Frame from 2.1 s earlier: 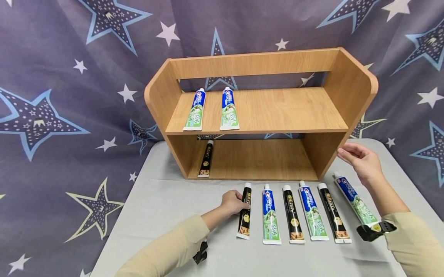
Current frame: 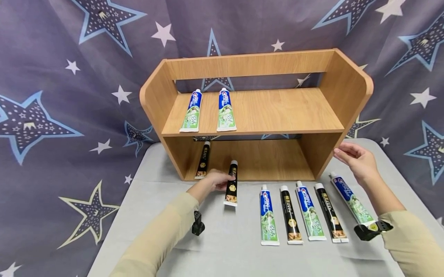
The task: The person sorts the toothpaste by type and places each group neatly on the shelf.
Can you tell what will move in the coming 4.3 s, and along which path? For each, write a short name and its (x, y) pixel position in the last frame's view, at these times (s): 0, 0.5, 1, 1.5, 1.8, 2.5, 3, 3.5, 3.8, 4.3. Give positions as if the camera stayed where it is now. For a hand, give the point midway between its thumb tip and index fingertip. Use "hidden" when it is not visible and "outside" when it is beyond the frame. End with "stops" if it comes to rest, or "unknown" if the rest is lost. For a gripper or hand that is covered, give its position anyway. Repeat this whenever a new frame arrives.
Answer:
black toothpaste tube: (232, 184) (228, 169) (224, 164) (221, 162) stops
left hand: (229, 179) (223, 165) (220, 156) (216, 155) (215, 154) (211, 156) (202, 161) (188, 165) (180, 167) (166, 161)
right hand: (330, 149) (330, 149) (330, 149) (331, 149) (330, 149) (332, 147) (335, 157) (325, 170) (317, 175) (301, 183)

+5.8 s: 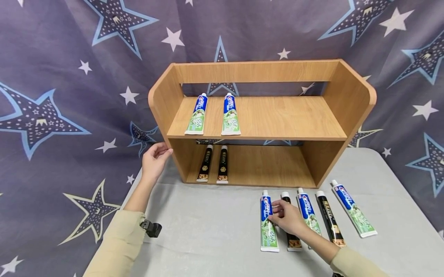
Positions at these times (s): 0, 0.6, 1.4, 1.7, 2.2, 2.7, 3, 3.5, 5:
blue and green toothpaste tube: (268, 222) (266, 222) (265, 222) (264, 221) (261, 221) (263, 218) (264, 212) (266, 202) (275, 153)
right hand: (266, 212) (262, 212) (261, 214) (259, 217) (258, 217) (258, 212) (258, 207) (259, 196) (268, 145)

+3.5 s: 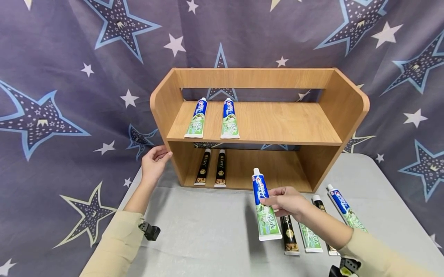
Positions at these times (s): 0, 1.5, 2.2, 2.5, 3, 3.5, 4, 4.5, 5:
blue and green toothpaste tube: (264, 205) (274, 156) (263, 124) (260, 119) stops
right hand: (257, 199) (267, 149) (259, 121) (258, 116) (258, 114) (255, 115) (259, 115) (269, 129) (275, 160)

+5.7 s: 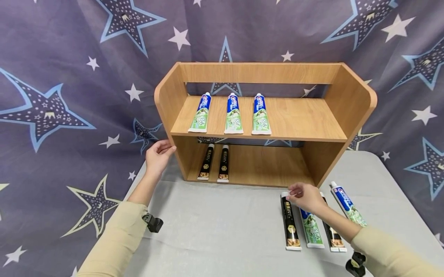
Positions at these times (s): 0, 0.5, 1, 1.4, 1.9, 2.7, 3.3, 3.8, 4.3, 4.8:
black toothpaste tube: (289, 222) (289, 222) (287, 221) (286, 222) (285, 222) (273, 201) (268, 189) (262, 179) (253, 169) (245, 165)
right hand: (283, 195) (285, 210) (282, 210) (280, 215) (280, 218) (266, 199) (263, 188) (256, 177) (248, 170) (240, 165)

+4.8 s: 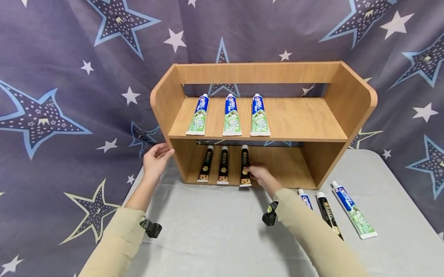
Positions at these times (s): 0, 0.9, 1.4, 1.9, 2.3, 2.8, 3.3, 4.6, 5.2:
blue and green toothpaste tube: (307, 205) (307, 205) (307, 205) (307, 205) (307, 205) (307, 205) (307, 205) (304, 220) (299, 216)
right hand: (240, 166) (238, 164) (244, 164) (258, 173) (273, 183) (295, 196) (304, 210) (299, 214) (293, 209)

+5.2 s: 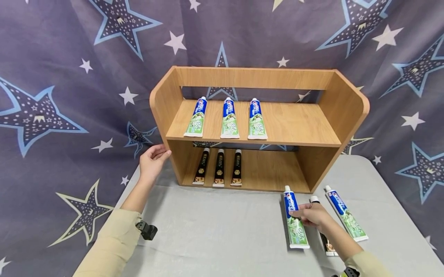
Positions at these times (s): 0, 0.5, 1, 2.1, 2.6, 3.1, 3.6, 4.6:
blue and green toothpaste tube: (294, 219) (290, 209) (290, 205) (298, 174) (296, 148) (292, 126) (286, 121) (282, 120)
right hand: (287, 212) (281, 202) (279, 193) (287, 159) (284, 139) (287, 118) (280, 117) (278, 114)

